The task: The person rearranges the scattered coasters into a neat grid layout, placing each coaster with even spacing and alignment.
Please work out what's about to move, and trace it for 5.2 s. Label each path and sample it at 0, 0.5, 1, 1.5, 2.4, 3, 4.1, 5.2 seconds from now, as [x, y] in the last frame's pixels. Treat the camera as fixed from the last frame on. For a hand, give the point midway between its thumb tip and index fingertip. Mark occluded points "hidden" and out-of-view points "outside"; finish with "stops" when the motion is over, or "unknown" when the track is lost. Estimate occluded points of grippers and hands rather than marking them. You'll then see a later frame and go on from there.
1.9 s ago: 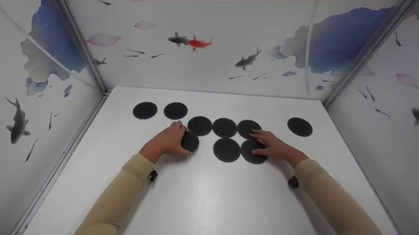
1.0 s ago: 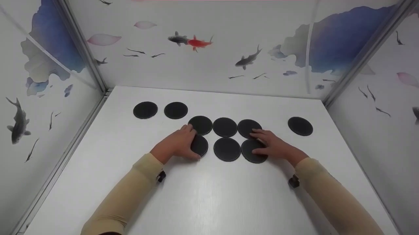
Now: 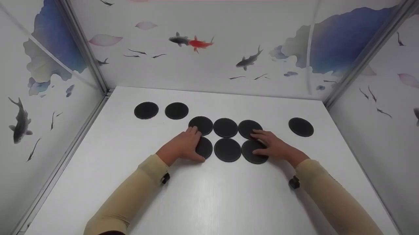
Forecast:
left hand: [206, 147] [206, 148] [207, 148] [207, 148] [205, 141] [192, 121] [184, 110] [182, 114]

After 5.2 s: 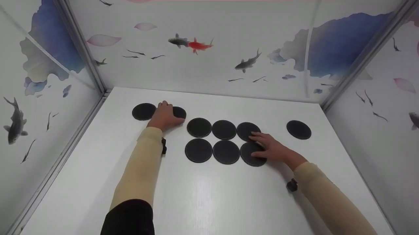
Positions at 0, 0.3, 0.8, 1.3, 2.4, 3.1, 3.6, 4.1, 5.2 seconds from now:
round black coaster: [175, 114] [174, 113] [176, 116] [181, 127] [189, 151] [195, 165] [196, 172] [197, 175] [197, 177]
left hand: [181, 115] [181, 114] [183, 117] [187, 129] [197, 151] [202, 165] [204, 171] [205, 174] [205, 177]

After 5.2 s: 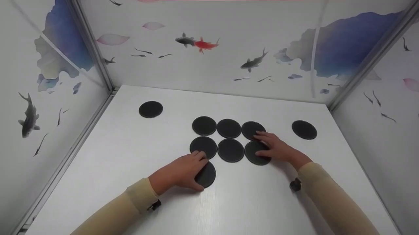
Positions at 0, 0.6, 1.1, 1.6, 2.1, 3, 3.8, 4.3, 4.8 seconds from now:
left hand: [210, 174] [209, 175] [209, 176] [206, 159] [185, 131] [154, 110] [155, 110] stops

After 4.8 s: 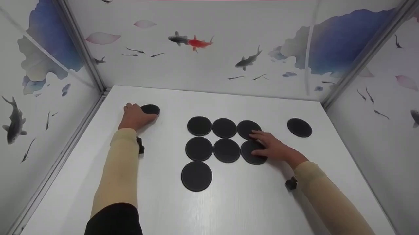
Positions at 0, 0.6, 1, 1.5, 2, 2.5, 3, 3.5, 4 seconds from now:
round black coaster: [148, 111] [158, 109] [168, 111] [182, 113] [196, 119] [206, 129] [213, 140] [219, 148] [226, 160]
left hand: [150, 113] [160, 111] [169, 112] [184, 115] [197, 121] [207, 129] [214, 139] [221, 148] [228, 159]

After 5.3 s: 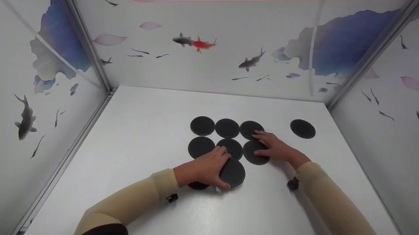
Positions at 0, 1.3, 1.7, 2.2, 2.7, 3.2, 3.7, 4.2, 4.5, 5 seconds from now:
left hand: [233, 172] [233, 177] [233, 178] [232, 177] [221, 163] [205, 160] stops

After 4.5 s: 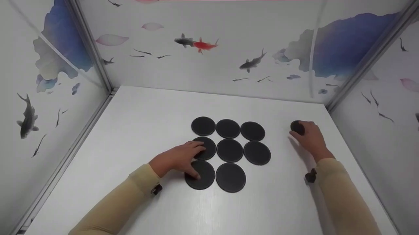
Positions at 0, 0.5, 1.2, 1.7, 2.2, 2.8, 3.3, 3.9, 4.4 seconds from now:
round black coaster: [302, 129] [303, 129] [303, 129] [303, 129] [302, 129] [298, 130] [290, 132] [278, 140] [271, 148]
right hand: [297, 128] [306, 128] [304, 130] [305, 130] [304, 131] [299, 131] [290, 134] [279, 142] [272, 149]

